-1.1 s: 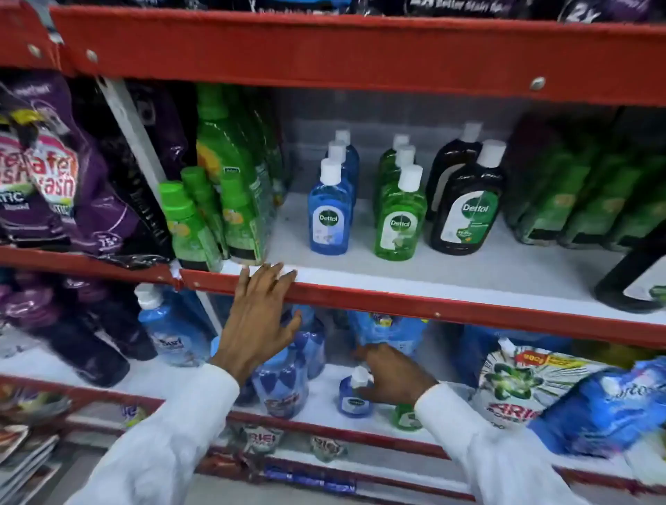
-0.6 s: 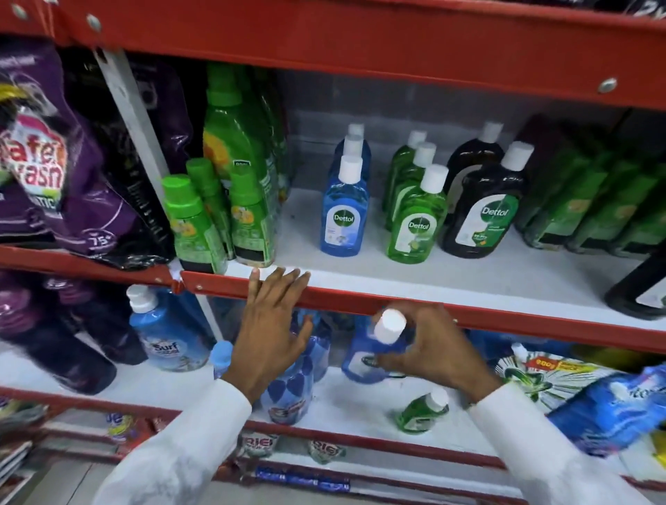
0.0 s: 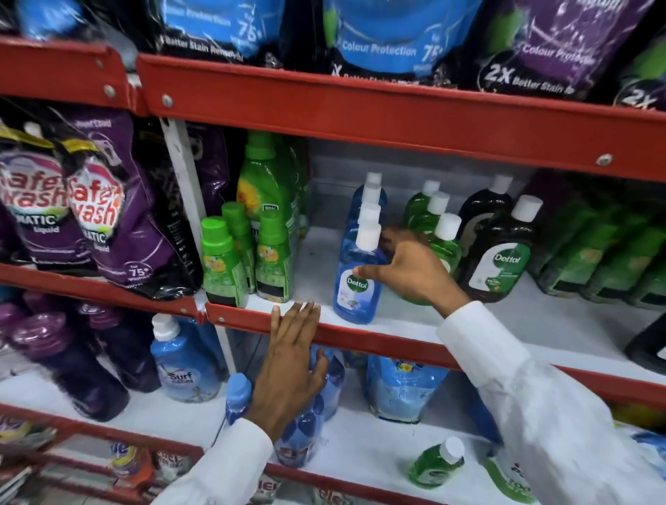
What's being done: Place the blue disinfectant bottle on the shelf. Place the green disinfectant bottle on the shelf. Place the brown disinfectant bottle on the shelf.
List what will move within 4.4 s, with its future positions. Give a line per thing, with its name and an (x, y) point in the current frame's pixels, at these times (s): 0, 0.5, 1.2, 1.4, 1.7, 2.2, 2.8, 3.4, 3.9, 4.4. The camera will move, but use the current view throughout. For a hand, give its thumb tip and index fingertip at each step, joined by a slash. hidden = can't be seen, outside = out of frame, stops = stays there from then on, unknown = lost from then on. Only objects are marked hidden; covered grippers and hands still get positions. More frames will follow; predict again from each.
small green Dettol bottle: (435, 464) (435, 464) (451, 458) (476, 419) (493, 308) (436, 295) (430, 293) stops
large brown Dettol bottle: (652, 346) (652, 346) (652, 346) (652, 346) (652, 346) (652, 346) outside (606, 305) (513, 298) (507, 297)
left hand: (323, 350)/(318, 305) (381, 370)/(380, 329) (401, 377)/(402, 332) (402, 376)/(402, 332) (401, 380)/(401, 333) (403, 385)/(402, 333) (461, 392)/(461, 346) (438, 387)/(443, 340) (440, 388)/(448, 340) (504, 331)/(495, 317)
right hand: (356, 274)/(363, 247) (440, 327)/(443, 300) (456, 473)/(449, 441) (486, 434)/(480, 389) (502, 304)/(508, 261) (438, 287)/(446, 242) (648, 329)/outside (575, 319)/(655, 320) (480, 313)/(554, 310) (518, 337)/(528, 308)

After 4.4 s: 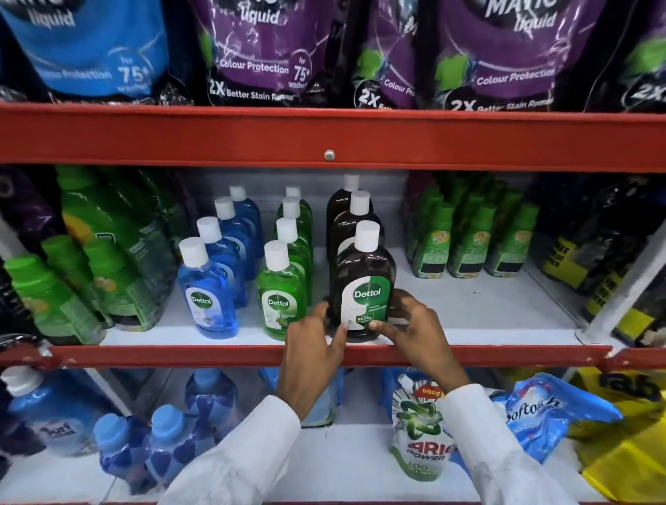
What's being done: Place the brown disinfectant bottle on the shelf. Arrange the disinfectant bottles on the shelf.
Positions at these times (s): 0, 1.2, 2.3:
left hand: (346, 322)/(339, 310) (274, 328)/(260, 298) (185, 318)/(168, 289)
right hand: (370, 324)/(380, 295) (294, 328)/(302, 300) (233, 324)/(242, 299)

